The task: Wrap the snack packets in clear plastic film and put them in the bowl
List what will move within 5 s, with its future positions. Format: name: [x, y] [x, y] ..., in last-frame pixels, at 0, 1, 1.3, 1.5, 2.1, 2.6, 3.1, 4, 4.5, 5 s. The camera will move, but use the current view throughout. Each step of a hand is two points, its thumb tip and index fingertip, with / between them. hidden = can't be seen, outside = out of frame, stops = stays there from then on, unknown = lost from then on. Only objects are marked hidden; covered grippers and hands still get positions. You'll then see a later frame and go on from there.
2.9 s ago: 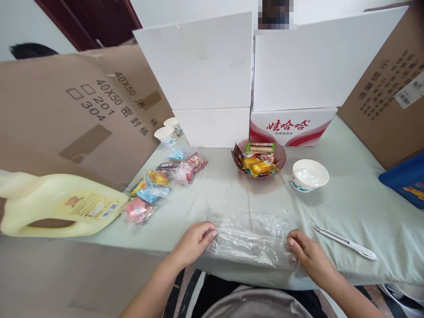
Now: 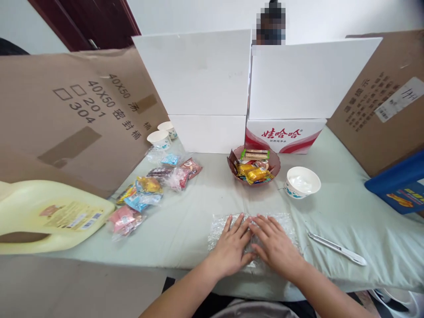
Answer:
clear plastic film: [250, 235] [255, 239] [256, 233] [257, 232] [261, 238] [267, 254] [259, 229] [260, 232] [262, 231] [264, 235]
left hand: [254, 255]/[257, 227] [216, 236]/[220, 238] [225, 218]/[224, 219] [223, 217]/[223, 216] [245, 241]/[245, 222] [263, 266]/[277, 258] [252, 249]/[251, 225] [254, 230]/[260, 228] [259, 238]/[265, 226] [256, 243]/[267, 223]
right hand: [258, 239]/[253, 223] [295, 253]/[287, 249] [288, 233]/[286, 230] [292, 230]/[293, 225] [283, 269]/[283, 236] [299, 301]/[291, 306] [261, 216]/[259, 218] [270, 232]/[266, 217] [267, 273]/[257, 249] [270, 242]/[261, 240]

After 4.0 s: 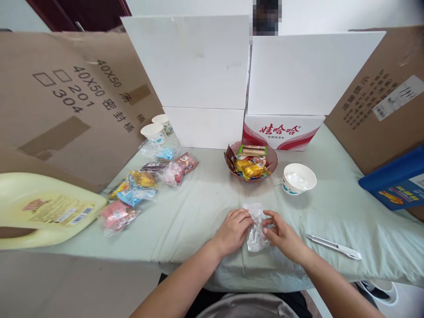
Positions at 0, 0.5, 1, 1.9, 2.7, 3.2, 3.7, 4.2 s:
clear plastic film: [256, 227] [257, 226] [260, 230] [261, 226] [294, 175] [297, 179] hidden hidden
clear plastic film: [172, 175] [172, 175] [172, 175] [172, 175] [172, 175] [172, 175] [175, 171] [257, 228]
red and pink snack packets: [174, 174] [174, 174] [174, 174] [174, 174] [174, 174] [174, 174] [177, 170] [259, 229]
white plastic tongs: [334, 246] [334, 246] [334, 246] [334, 246] [334, 246] [334, 246] [333, 246] [299, 231]
left hand: [250, 226]/[256, 223] [254, 233]/[260, 221] [251, 238]/[262, 218] [258, 244]/[259, 240] [248, 223]/[249, 230] [227, 216]/[233, 214] [177, 180]/[177, 172] [255, 251]/[259, 227]
right hand: [265, 228]/[262, 213] [261, 267]/[252, 243] [264, 237]/[256, 236] [269, 224]/[265, 217] [300, 181]/[292, 180] [293, 181]/[294, 182] [323, 243]/[317, 236] [291, 232]/[280, 223]

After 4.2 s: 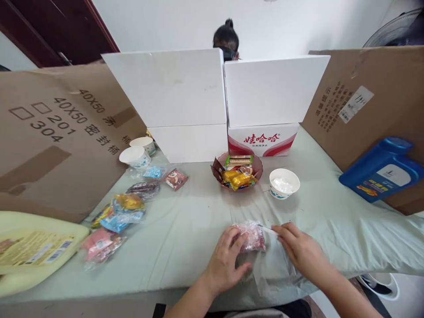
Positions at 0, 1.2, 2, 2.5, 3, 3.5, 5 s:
clear plastic film: [248, 238] [248, 238] [248, 261] [244, 255] [232, 252] [229, 243] [244, 253]
red and pink snack packets: [250, 238] [246, 238] [246, 243] [242, 239] [239, 218] [229, 171] [229, 171]
white plastic tongs: [282, 235] [313, 234] stops
left hand: [249, 263]/[250, 236] [231, 235]/[236, 229] [232, 252]/[234, 236] [231, 247]/[238, 223] [238, 228]/[245, 207] [259, 244]/[257, 237] [208, 247]/[212, 255]
right hand: [280, 237]/[270, 230] [274, 238]/[267, 234] [270, 257]/[269, 258] [254, 261]/[254, 225] [255, 258]/[253, 225] [254, 257]/[254, 225] [286, 276]/[279, 275]

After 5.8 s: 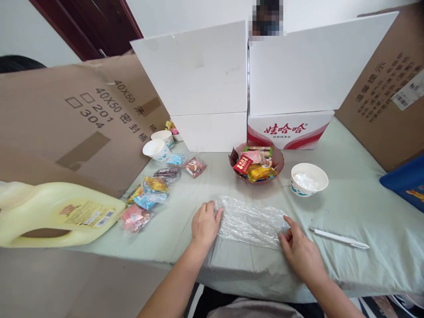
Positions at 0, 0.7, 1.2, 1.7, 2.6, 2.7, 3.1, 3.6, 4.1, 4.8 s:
clear plastic film: [250, 223] [255, 231] [248, 226] [253, 231] [253, 223] [254, 222] [262, 245] [268, 239] [264, 226] [272, 233]
left hand: [219, 207]/[215, 207] [260, 258]/[265, 222] [222, 251]/[228, 237] [212, 232]/[218, 234] [253, 239]/[251, 217] [254, 245]/[250, 215] [253, 238]/[254, 223] [259, 253]/[271, 241] [265, 257]/[272, 249] [263, 228]/[271, 222]
right hand: [283, 232]/[284, 218] [265, 242]/[264, 219] [265, 255]/[264, 226] [289, 263]/[283, 258] [256, 251]/[255, 220] [257, 251]/[259, 218] [299, 277]/[286, 260] [285, 258]/[276, 258] [265, 216]/[264, 213] [281, 246]/[278, 228]

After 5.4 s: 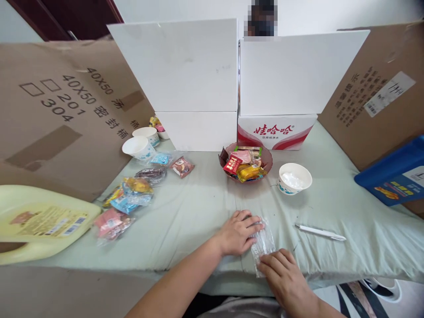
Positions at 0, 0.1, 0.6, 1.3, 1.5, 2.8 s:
clear plastic film: [263, 244] [262, 241] [253, 231] [260, 225] [254, 226] hidden
blue snack packet: [160, 158] [160, 158] [160, 158] [160, 158] [160, 158] [152, 157]
left hand: [256, 242]/[265, 226] [255, 243]/[265, 220] [245, 227]/[256, 206] [255, 234]/[257, 219] [252, 230]/[252, 213] [176, 163]/[171, 160]
right hand: [269, 273]/[254, 264] [267, 266]/[255, 265] [252, 222]/[251, 218] [266, 215]/[262, 210] [260, 234]/[255, 233] unknown

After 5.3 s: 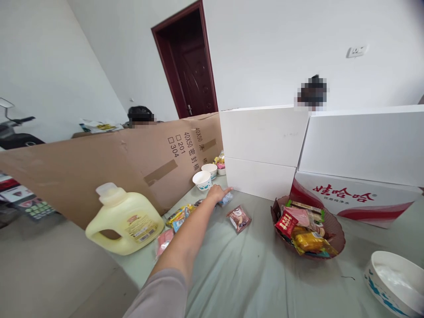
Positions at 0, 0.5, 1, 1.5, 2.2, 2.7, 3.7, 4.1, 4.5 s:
blue snack packet: [225, 198] [236, 205] [256, 219] outside outside outside outside outside outside
clear plastic film: [225, 197] [235, 205] [251, 217] outside outside outside outside outside outside

